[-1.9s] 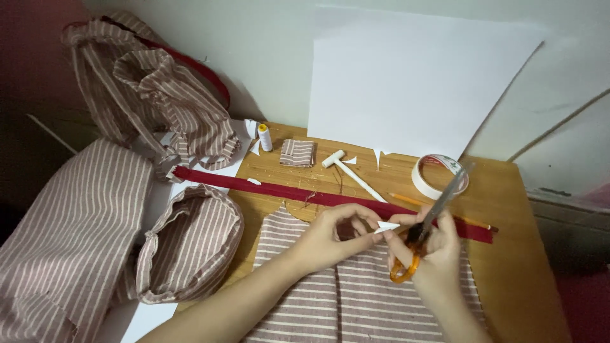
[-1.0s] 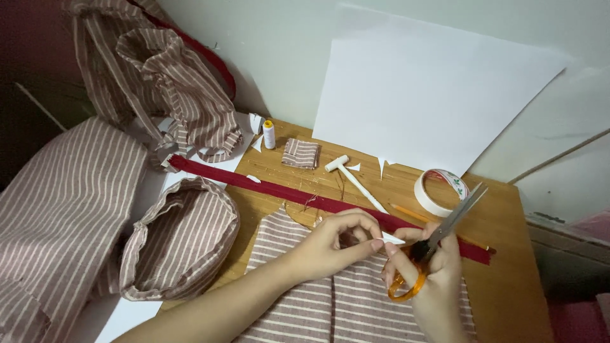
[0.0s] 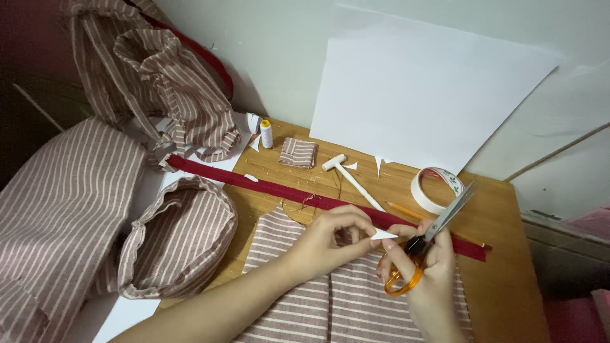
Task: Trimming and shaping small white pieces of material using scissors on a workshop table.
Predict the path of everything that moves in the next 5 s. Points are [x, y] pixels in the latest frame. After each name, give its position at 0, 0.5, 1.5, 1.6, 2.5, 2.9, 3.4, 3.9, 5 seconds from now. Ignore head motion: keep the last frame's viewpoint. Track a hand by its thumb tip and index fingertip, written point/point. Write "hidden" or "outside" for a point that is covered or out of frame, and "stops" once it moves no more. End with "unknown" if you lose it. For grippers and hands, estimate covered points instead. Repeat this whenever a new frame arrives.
orange-handled scissors: [425, 239] [426, 239] [426, 240] [426, 241] [423, 240] [419, 239] [412, 239] stops
small white triangular piece: [383, 234] [387, 237] [387, 234] [388, 235] [381, 242] [379, 241] [378, 242] [369, 238] [380, 234]
left hand: [374, 245]/[378, 238] [374, 245]/[385, 233] [378, 248]/[388, 237] [378, 248]/[389, 236] [376, 247]/[385, 236] [375, 246]/[383, 237] [374, 244]/[382, 237] [368, 233]/[374, 228] [373, 241]/[380, 207]
right hand: [388, 242]/[414, 236] [391, 241]/[416, 237] [390, 241]/[418, 237] [390, 240]/[419, 238] [385, 244]/[414, 236] [384, 249]/[408, 236] [380, 252]/[400, 235] [372, 248]/[399, 238] [383, 245]/[398, 236]

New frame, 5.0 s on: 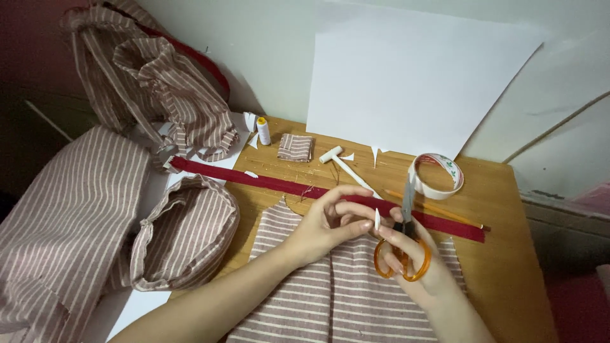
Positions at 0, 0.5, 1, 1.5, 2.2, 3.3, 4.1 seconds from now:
orange-handled scissors: [406, 225] [407, 245] [395, 265] [369, 216] [356, 204] [374, 200] [374, 202]
small white triangular piece: [376, 221] [370, 215] [330, 170] [328, 193] [309, 164] [317, 160] [317, 165]
left hand: [368, 227]/[374, 194] [366, 219]/[374, 207] [321, 172]/[329, 159] [319, 192]/[324, 191] [296, 156]/[306, 162] [308, 155]/[310, 158] [310, 156]/[312, 161]
right hand: [380, 231]/[395, 222] [379, 246]/[388, 239] [366, 278]/[379, 261] [342, 231]/[377, 208] [358, 229]/[354, 195] [390, 222]/[373, 190] [390, 219]/[375, 191]

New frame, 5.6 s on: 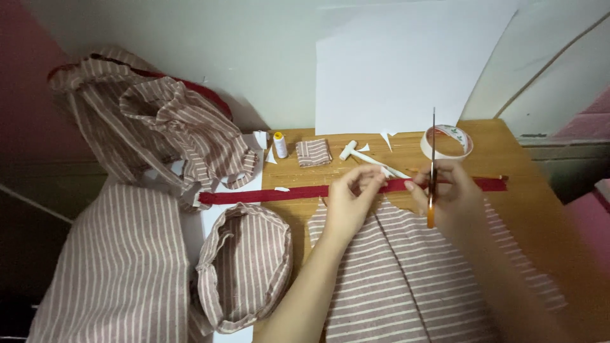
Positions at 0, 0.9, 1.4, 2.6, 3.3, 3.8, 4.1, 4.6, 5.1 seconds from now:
orange-handled scissors: [433, 175] [431, 180] [430, 180] [444, 180] [440, 181] [448, 183] [448, 183] [450, 184] [458, 181]
small white triangular piece: [385, 172] [402, 187] [401, 186] [398, 184] [400, 184] [398, 185] [399, 187] [403, 190] [396, 181]
left hand: [383, 177]/[382, 167] [397, 196]/[403, 182] [397, 194]/[399, 184] [394, 186]/[395, 182] [396, 189]/[396, 185] [400, 186]/[398, 179] [401, 188]/[400, 181] [402, 193]/[405, 187] [394, 185]/[395, 178]
right hand: [407, 188]/[426, 169] [404, 194]/[421, 181] [408, 191]/[424, 184] [406, 185]/[435, 182] [399, 194]/[428, 185] [405, 190]/[433, 187] [405, 191]/[434, 187] [406, 190]/[434, 189] [413, 184]/[443, 181]

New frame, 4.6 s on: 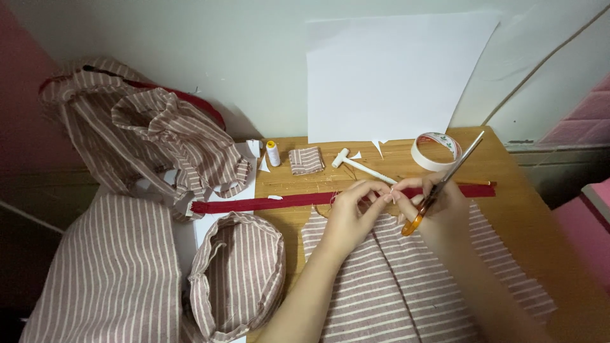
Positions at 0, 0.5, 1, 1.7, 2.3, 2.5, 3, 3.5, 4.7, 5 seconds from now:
small white triangular piece: [392, 195] [385, 187] [389, 188] [389, 190] [385, 187] [386, 189] [393, 197] [390, 192] [386, 187] [382, 185]
left hand: [390, 199]/[393, 192] [383, 191]/[384, 184] [388, 192]/[387, 184] [389, 198]/[389, 191] [384, 190]/[384, 184] [386, 191]/[386, 186] [390, 200]/[393, 193] [389, 199]/[391, 193] [384, 191]/[384, 187] [382, 186]/[381, 182]

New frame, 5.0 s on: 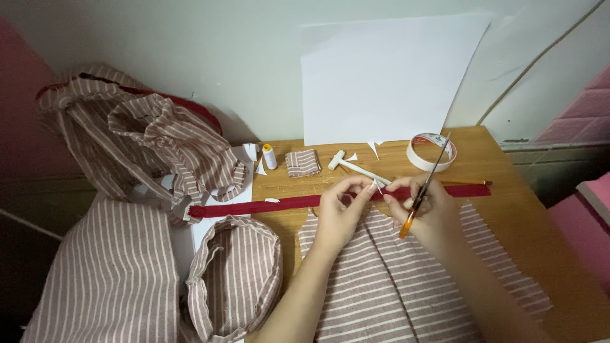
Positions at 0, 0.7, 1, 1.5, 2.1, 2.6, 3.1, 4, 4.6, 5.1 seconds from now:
orange-handled scissors: [423, 189] [426, 188] [428, 188] [431, 187] [442, 182] [435, 184] [429, 185] [424, 192] stops
small white triangular piece: [377, 186] [383, 187] [384, 188] [387, 187] [396, 178] [394, 179] [386, 185] [373, 183] [377, 187] [380, 188]
left hand: [378, 187]/[377, 183] [384, 192]/[382, 184] [385, 192]/[382, 184] [384, 192]/[383, 184] [382, 189]/[383, 182] [379, 187]/[381, 182] [384, 190]/[381, 180] [366, 183]/[370, 180] [371, 188]/[378, 184] [373, 190]/[382, 187]
right hand: [389, 200]/[411, 197] [385, 197]/[411, 197] [390, 198]/[416, 194] [394, 197]/[419, 191] [401, 187]/[431, 185] [398, 186]/[421, 183] [389, 198]/[419, 187] [392, 194]/[409, 193] [390, 196]/[415, 194] [391, 197]/[414, 194]

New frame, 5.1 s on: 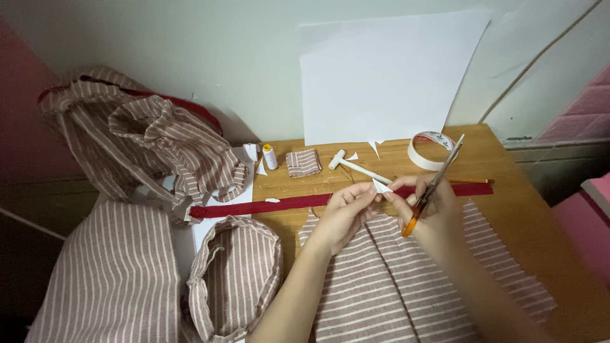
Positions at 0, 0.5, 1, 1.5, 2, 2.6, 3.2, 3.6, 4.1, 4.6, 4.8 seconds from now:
small white triangular piece: [381, 187] [381, 187] [382, 187] [386, 189] [390, 185] [391, 186] [390, 187] [383, 183] [394, 190] [390, 188] [388, 190]
left hand: [375, 189]/[383, 186] [375, 190]/[383, 188] [373, 189]/[378, 185] [381, 193]/[383, 187] [381, 192]/[384, 182] [384, 190]/[383, 178] [390, 195]/[388, 183] [381, 192]/[376, 182] [392, 197]/[388, 186] [390, 196]/[387, 186] [384, 185]/[381, 177]

